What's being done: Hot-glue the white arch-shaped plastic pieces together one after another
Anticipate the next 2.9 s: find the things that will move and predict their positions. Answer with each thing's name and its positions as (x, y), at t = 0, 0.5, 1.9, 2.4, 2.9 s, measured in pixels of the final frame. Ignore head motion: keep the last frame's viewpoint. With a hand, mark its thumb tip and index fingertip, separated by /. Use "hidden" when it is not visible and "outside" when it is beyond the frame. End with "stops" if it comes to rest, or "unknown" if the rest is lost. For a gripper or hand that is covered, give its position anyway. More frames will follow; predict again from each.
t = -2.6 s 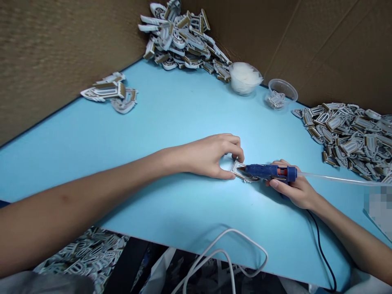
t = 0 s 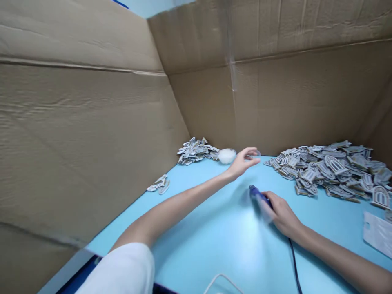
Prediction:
blue hot glue gun: (260, 198) (267, 184) (252, 197) stops
white arch-shaped plastic piece: (157, 185) hidden (191, 179) (181, 168) (206, 189)
left hand: (258, 156)/(259, 150) (178, 180)/(174, 180) (190, 183)/(194, 181) (188, 169)/(191, 173) (212, 194)/(220, 187)
right hand: (261, 200)/(258, 201) (267, 198)/(268, 193) (248, 173)/(249, 172) (227, 153)/(228, 157) (226, 151)/(224, 153)

